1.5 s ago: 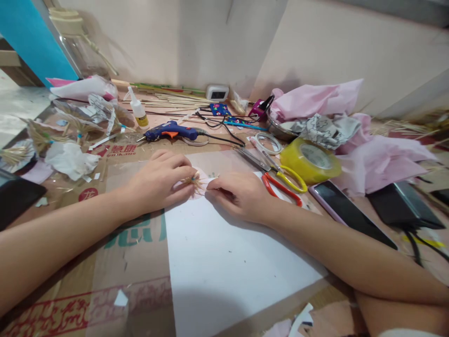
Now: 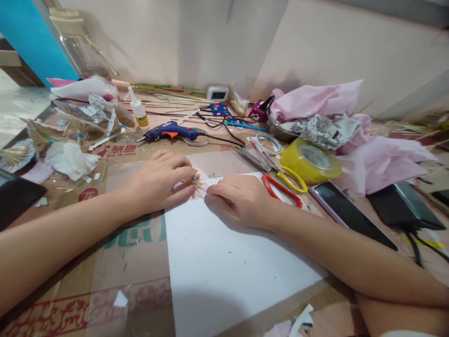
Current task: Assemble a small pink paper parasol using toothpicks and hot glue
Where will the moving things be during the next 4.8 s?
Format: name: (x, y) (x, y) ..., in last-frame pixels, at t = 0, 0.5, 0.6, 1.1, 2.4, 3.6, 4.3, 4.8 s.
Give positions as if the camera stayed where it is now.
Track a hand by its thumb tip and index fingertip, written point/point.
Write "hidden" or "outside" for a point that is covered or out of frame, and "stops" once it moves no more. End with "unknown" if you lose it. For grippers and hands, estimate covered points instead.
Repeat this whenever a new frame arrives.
thin wooden toothpick: (204, 190) (205, 188) (205, 189) (205, 189) (207, 191) (209, 183) (210, 180) (209, 184)
left hand: (193, 186)/(193, 181) (193, 186)/(194, 181) (193, 186)/(194, 182) (194, 187)/(194, 183) (194, 187)/(195, 179) (189, 178)/(189, 181) (196, 182)/(195, 170) (192, 178)/(189, 179)
right hand: (215, 195)/(213, 202) (214, 190)/(211, 197) (213, 190)/(209, 196) (214, 189)/(209, 196) (216, 193)/(211, 198) (219, 188)/(210, 188) (218, 182)/(213, 188) (217, 187)/(211, 192)

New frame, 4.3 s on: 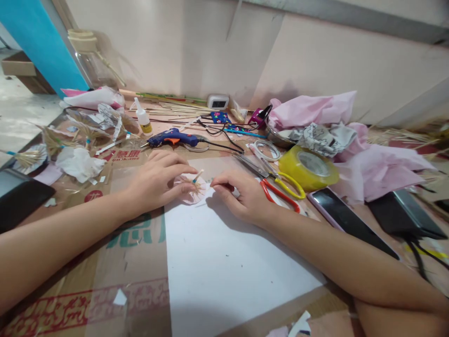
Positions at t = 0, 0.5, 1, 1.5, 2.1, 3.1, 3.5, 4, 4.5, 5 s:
blue hot glue gun: (171, 139) (171, 139) (171, 139) (171, 139) (171, 139) (171, 139) (171, 139) (169, 136) (188, 106) (279, 128)
left hand: (195, 186)/(195, 175) (192, 183)/(189, 183) stops
right hand: (216, 187)/(211, 192) (215, 191)/(210, 196) (216, 191)/(212, 195) (214, 191)/(209, 196) (212, 191)/(207, 196) (227, 167)/(224, 167) (234, 156)/(237, 160) (184, 143)/(181, 134) (197, 124)/(193, 112) (253, 145)/(251, 145)

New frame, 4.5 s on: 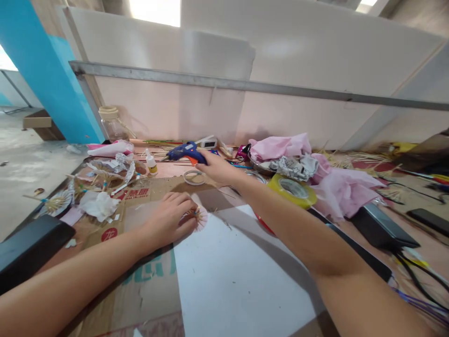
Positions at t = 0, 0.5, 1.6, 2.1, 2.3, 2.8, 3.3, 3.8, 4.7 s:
blue hot glue gun: (188, 153) (253, 171) (235, 213) (234, 213) (234, 212) (234, 212) (234, 212) (234, 215) (171, 173)
right hand: (196, 165)/(192, 156) (238, 183)/(238, 181) (227, 225)/(226, 221) (226, 225)/(225, 220) (225, 225)/(225, 220) (226, 225)/(223, 219) (226, 225)/(223, 219) (227, 228)/(226, 223) (160, 168)/(175, 175)

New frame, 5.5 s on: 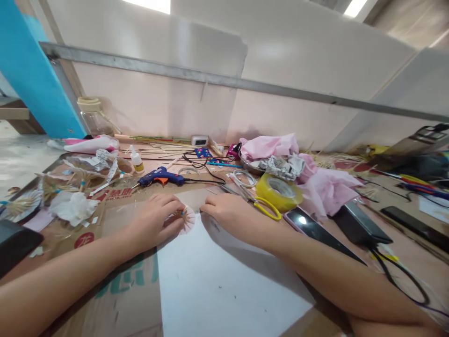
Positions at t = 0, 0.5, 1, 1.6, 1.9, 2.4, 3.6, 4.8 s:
right hand: (211, 215)/(208, 218) (206, 212)/(205, 215) (201, 217)/(194, 218) (225, 184)/(220, 187) (221, 193)/(217, 194) (228, 201)/(223, 205) (200, 222)/(197, 225) (202, 223)/(198, 228)

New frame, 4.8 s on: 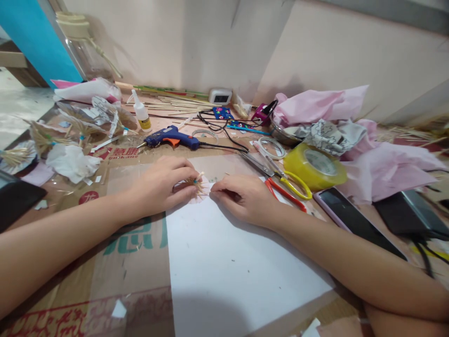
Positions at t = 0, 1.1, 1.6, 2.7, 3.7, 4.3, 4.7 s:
thin wooden toothpick: (207, 193) (218, 182) (213, 184) (213, 184) (210, 191) stops
left hand: (197, 188)/(199, 185) (196, 188)/(204, 175) (199, 192)/(201, 178) (181, 161)/(176, 176) (196, 184)/(193, 183) stops
right hand: (218, 193)/(212, 198) (227, 185)/(221, 186) (224, 188)/(215, 189) (224, 186)/(216, 189) (217, 193)/(213, 196) stops

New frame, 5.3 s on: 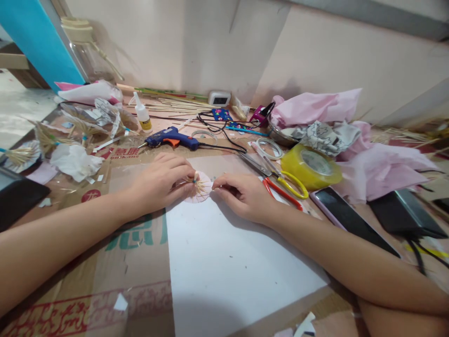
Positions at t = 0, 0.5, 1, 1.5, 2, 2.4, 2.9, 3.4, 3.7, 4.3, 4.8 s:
thin wooden toothpick: (210, 188) (204, 198) (209, 194) (209, 191) stops

